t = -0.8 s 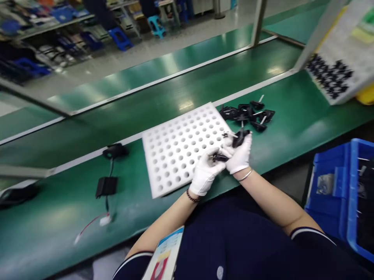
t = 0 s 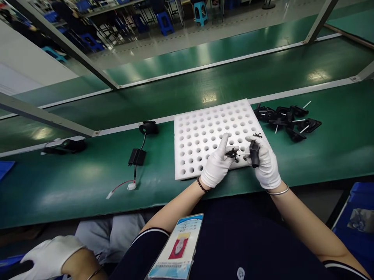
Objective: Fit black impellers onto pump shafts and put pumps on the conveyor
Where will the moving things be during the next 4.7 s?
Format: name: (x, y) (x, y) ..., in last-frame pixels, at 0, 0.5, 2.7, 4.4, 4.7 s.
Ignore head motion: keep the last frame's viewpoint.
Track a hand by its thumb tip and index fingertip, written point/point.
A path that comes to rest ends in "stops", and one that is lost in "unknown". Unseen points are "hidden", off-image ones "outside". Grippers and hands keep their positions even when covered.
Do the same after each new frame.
black pump housing with white shaft: (254, 153) (241, 155) hidden hidden (167, 94)
left hand: (234, 158)/(227, 133) (235, 160)/(239, 136) unknown
right hand: (261, 146)/(247, 138) (243, 153)/(238, 142) unknown

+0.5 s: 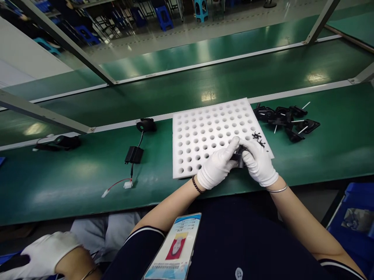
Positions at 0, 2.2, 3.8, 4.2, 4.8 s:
black pump housing with white shaft: (240, 155) hidden hidden (165, 92) (153, 100)
black pump housing with white shaft: (294, 135) (294, 135) (294, 135) (294, 135) (317, 142)

